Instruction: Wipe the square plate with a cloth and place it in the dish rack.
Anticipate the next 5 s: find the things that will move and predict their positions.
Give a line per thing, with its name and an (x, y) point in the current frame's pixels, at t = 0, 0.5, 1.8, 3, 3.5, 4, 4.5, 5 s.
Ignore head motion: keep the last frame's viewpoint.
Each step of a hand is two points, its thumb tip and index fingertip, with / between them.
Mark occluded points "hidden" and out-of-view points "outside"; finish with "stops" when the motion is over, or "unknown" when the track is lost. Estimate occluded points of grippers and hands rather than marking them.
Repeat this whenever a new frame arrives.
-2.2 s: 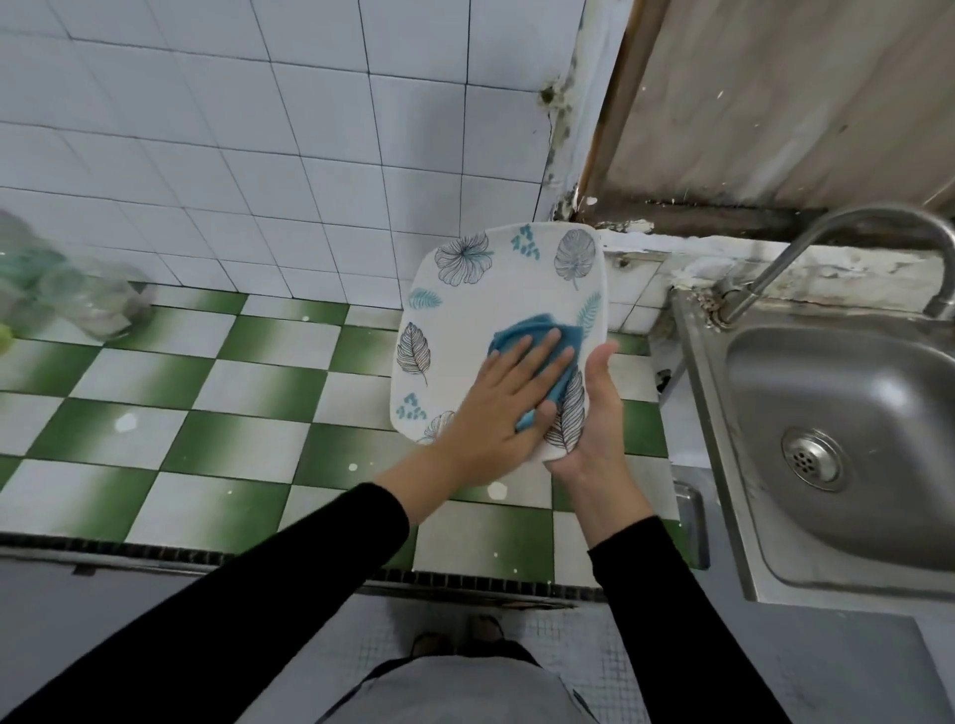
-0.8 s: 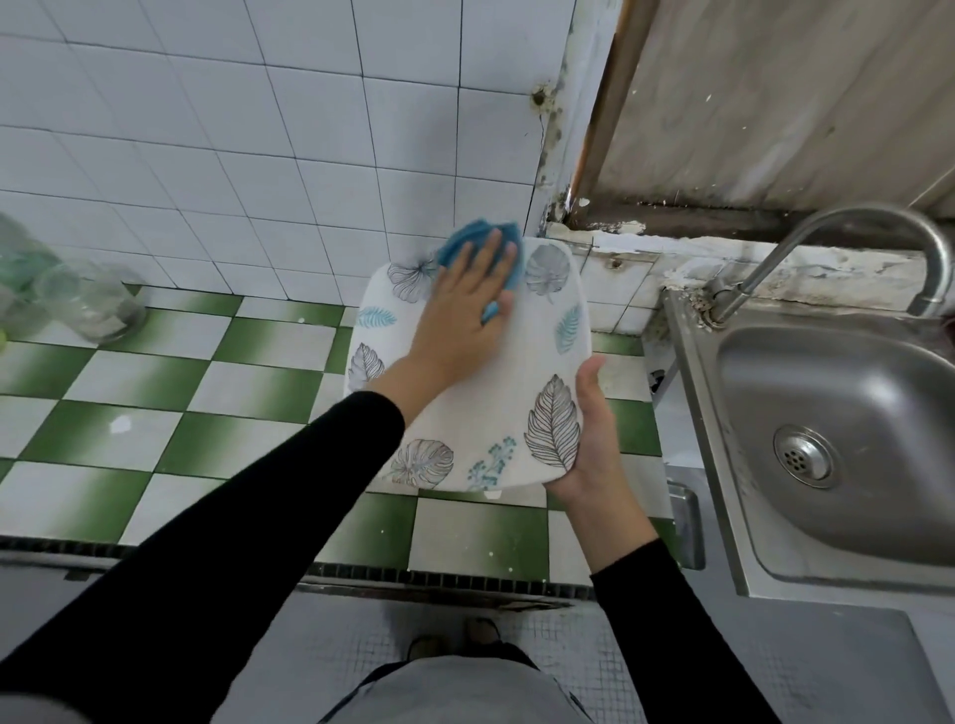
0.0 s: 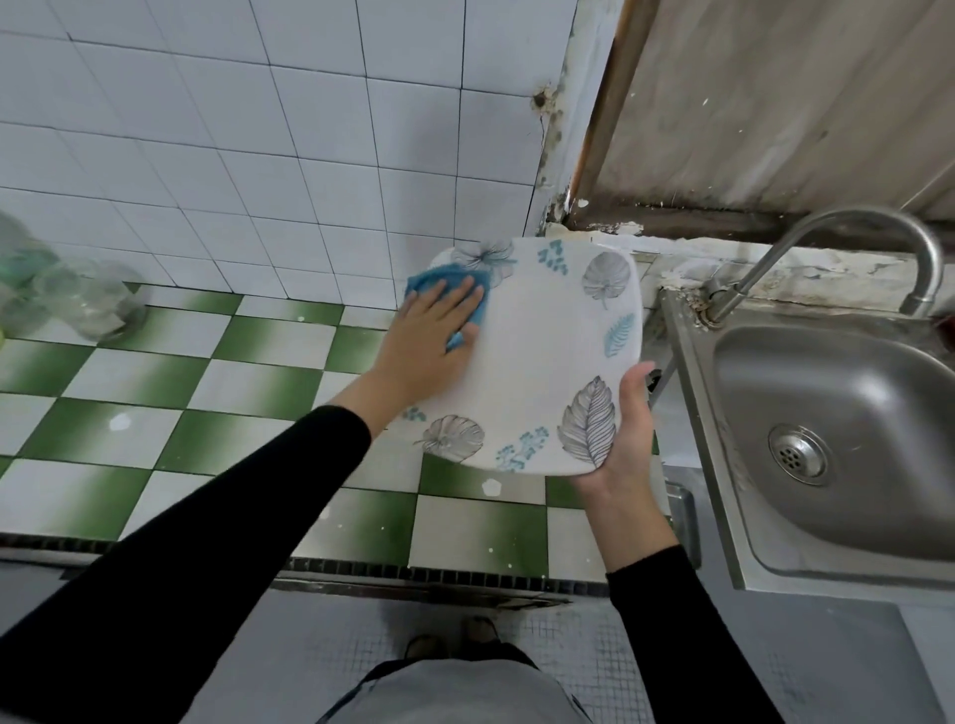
white square plate with leaf pattern: (522, 355) (496, 338) (542, 346) (526, 329) (490, 356) (495, 337) (481, 370) (480, 370)
blue cloth: (451, 294) (561, 329) (453, 320) (533, 381) (352, 321) (378, 320) (490, 293) (508, 282)
left hand: (469, 322)/(472, 289) (575, 367)/(586, 319) (476, 349)/(475, 309) (515, 419)/(556, 376) (408, 323)/(406, 298) (398, 313)/(375, 276) (517, 327)/(512, 273) (523, 316)/(533, 265)
right hand: (638, 363)/(580, 333) (611, 348)/(548, 327) (649, 356)/(587, 326) (624, 303)/(576, 303) (623, 343)/(579, 350) (583, 347)/(565, 337) (556, 335)/(527, 354) (558, 329)/(537, 362)

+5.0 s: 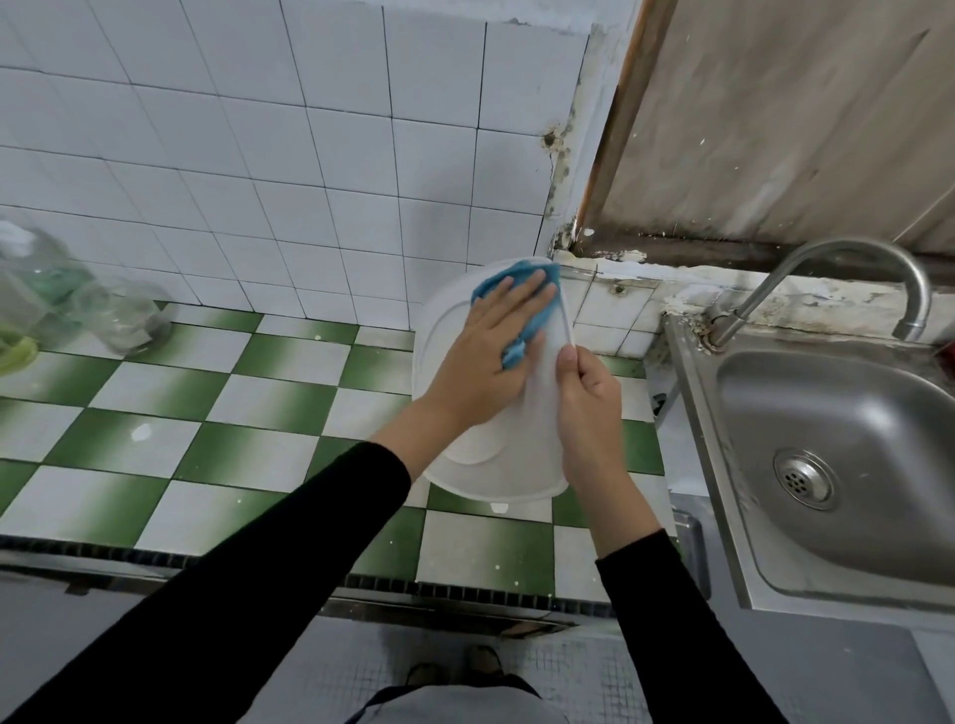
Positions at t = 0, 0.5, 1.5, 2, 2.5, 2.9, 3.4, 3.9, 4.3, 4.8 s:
white square plate with leaf pattern: (492, 382) (538, 359) (496, 326) (506, 376) (536, 364) (542, 366) (503, 378) (488, 375) (470, 403) (537, 373)
blue cloth: (519, 302) (436, 356) (532, 344) (444, 306) (521, 419) (500, 375) (392, 309) (425, 346) (471, 321) (500, 432)
left hand: (534, 333)/(542, 286) (449, 356)/(446, 330) (541, 392)/(551, 331) (456, 316)/(450, 289) (533, 469)/(551, 419) (496, 399)/(515, 367) (435, 331)/(430, 291) (450, 367)/(429, 318) (491, 351)/(482, 300) (510, 467)/(521, 418)
right hand: (566, 345)/(546, 375) (613, 361)/(597, 352) (567, 331)/(548, 334) (578, 378)/(570, 372) (613, 385)/(594, 370) (587, 355)/(583, 356) (593, 377)/(584, 367) (592, 376)/(570, 364) (566, 377)/(534, 378) (627, 364)/(590, 368)

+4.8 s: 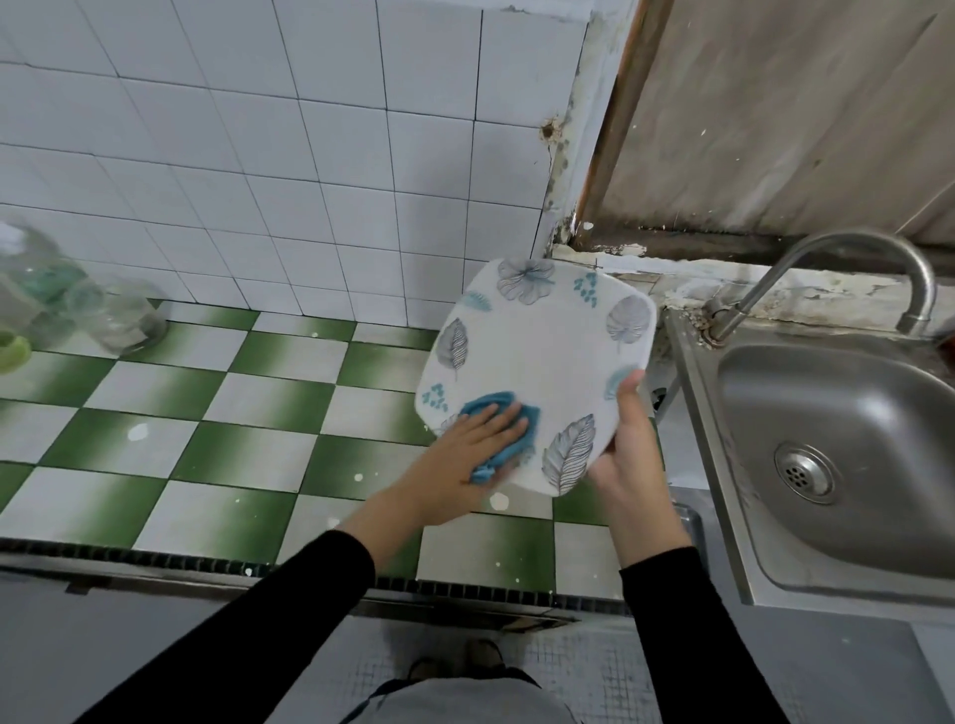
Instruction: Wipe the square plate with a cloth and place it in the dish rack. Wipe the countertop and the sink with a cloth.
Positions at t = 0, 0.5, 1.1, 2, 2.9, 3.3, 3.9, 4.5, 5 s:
white square plate with leaf pattern: (537, 370) (581, 409) outside outside outside outside outside outside hidden
blue cloth: (500, 430) (457, 391) (843, 456) outside outside outside outside outside (669, 624)
left hand: (510, 465)/(521, 416) (458, 364)/(466, 368) (872, 468)/(856, 444) outside outside outside outside outside (689, 636)/(676, 611)
right hand: (628, 361)/(590, 364) (646, 419)/(646, 398) outside outside outside outside outside outside (752, 596)/(734, 569)

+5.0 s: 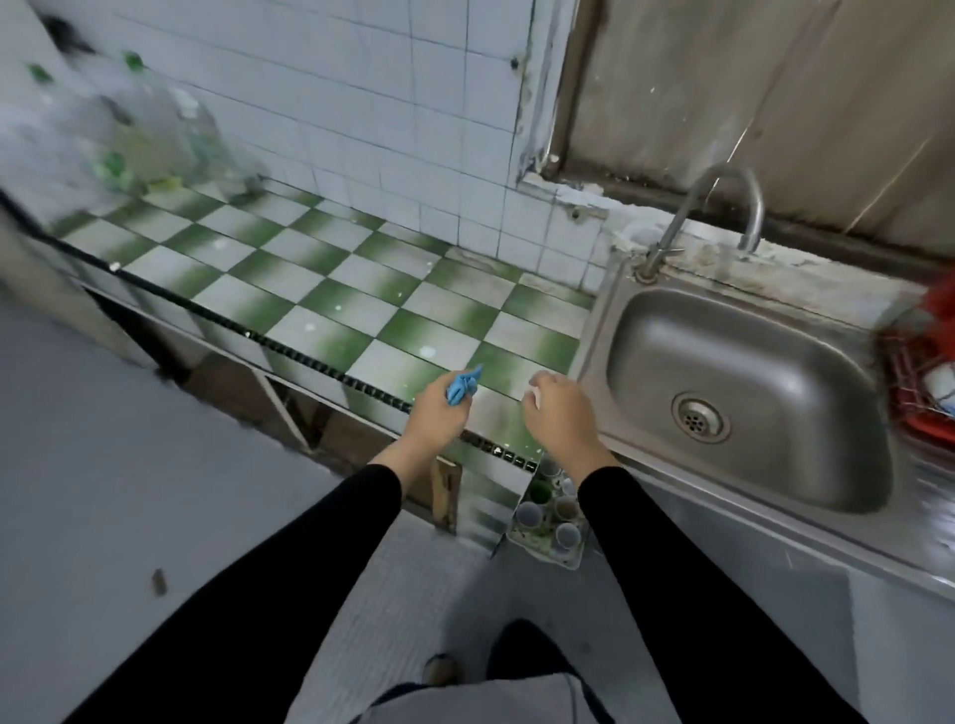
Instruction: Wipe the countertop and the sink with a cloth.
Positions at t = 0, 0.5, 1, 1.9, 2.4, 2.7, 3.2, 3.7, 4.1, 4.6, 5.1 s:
blue cloth: (463, 387) (371, 370) (383, 301) (388, 327) (341, 322) (414, 359) (396, 327) (506, 352) (394, 314) (463, 315) (389, 334)
left hand: (471, 395)/(475, 387) (376, 374)/(381, 364) (375, 312)/(389, 297) (311, 317)/(321, 306) (286, 314)/(298, 306) (310, 324)/(324, 315) (344, 323)/(351, 308) (356, 314)/(364, 302) (350, 308)/(354, 298) (334, 315)/(342, 307) (316, 316)/(324, 308)
right hand: (532, 393)/(536, 385) (460, 370)/(463, 374) (463, 343)/(469, 344) (372, 335)/(395, 318) (323, 339)/(334, 314) (392, 373)/(412, 356) (380, 339)/(392, 317) (488, 358)/(508, 346) (387, 329)/(388, 308) (447, 324)/(462, 305) (381, 358)/(382, 329)

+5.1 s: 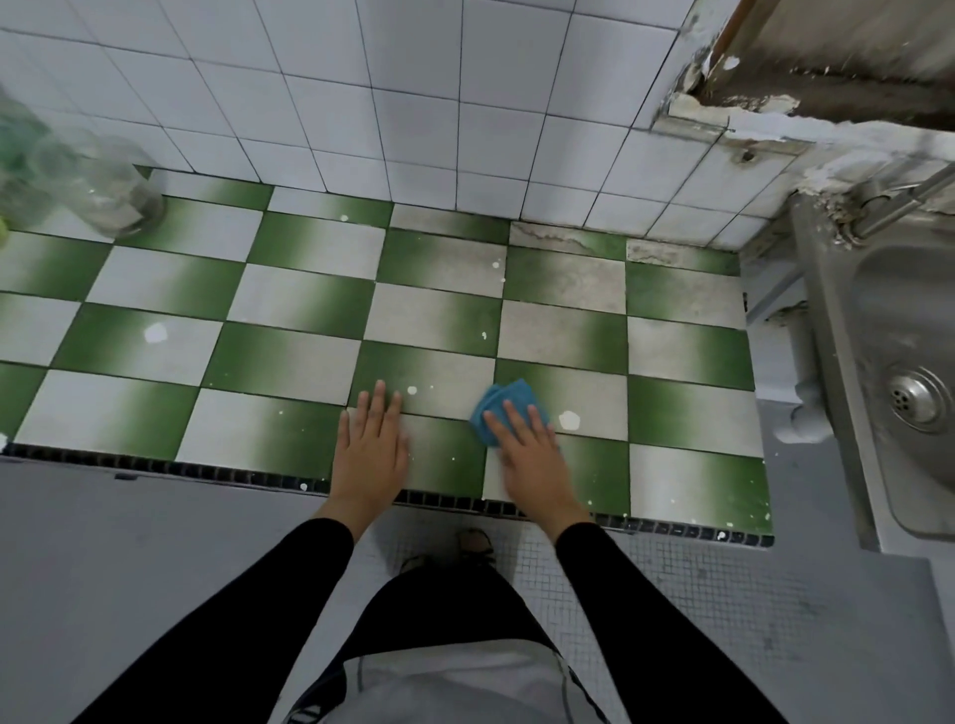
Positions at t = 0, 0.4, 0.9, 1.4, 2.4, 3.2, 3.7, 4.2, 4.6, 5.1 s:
blue cloth: (507, 412) (526, 430) (526, 435) (472, 439) (541, 410) (477, 358) (477, 387) (579, 437) (835, 478) outside
left hand: (401, 431)/(390, 397) (389, 449)/(377, 411) (377, 456)/(367, 415) (380, 459)/(372, 418) (394, 465)/(384, 421) (400, 437)/(392, 395) (401, 424)/(399, 386) (483, 396)/(471, 410) (724, 388)/(680, 408) outside
right hand: (513, 452)/(495, 407) (508, 460)/(517, 413) (516, 467)/(515, 428) (473, 474)/(456, 436) (526, 435)/(534, 395) (467, 387)/(458, 349) (486, 413)/(484, 385) (585, 420)/(579, 432) (857, 453)/(831, 455) outside

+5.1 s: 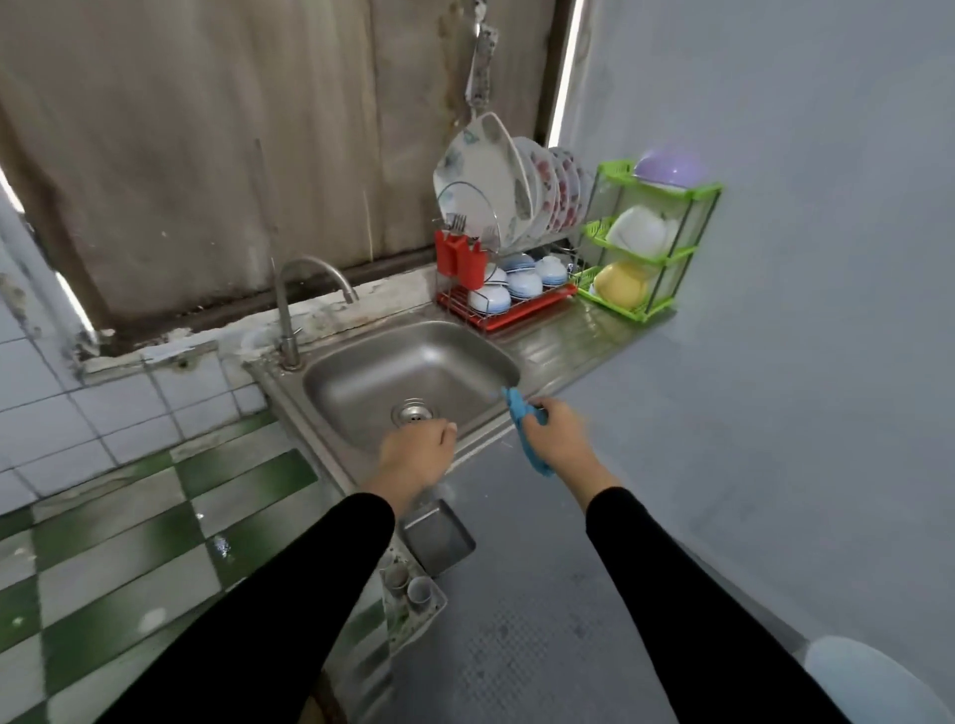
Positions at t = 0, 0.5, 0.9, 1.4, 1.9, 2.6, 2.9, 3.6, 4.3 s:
blue cloth: (527, 428) (582, 405) (571, 344) (548, 318) (544, 334) (540, 346) (547, 344) (551, 310) (563, 312)
left hand: (453, 423)/(449, 435) (526, 398)/(521, 413) (531, 346)/(529, 365) (521, 329)/(519, 334) (535, 326)/(516, 327) (529, 337)/(517, 338) (533, 340)/(515, 337) (536, 289)/(535, 288) (547, 293)/(528, 298)
right hand: (528, 413)/(529, 405) (588, 398)/(586, 388) (578, 337)/(572, 332) (553, 315)/(545, 311) (562, 332)/(544, 334) (539, 340)/(536, 336) (544, 334)/(547, 327) (552, 315)/(551, 305) (552, 295)/(544, 298)

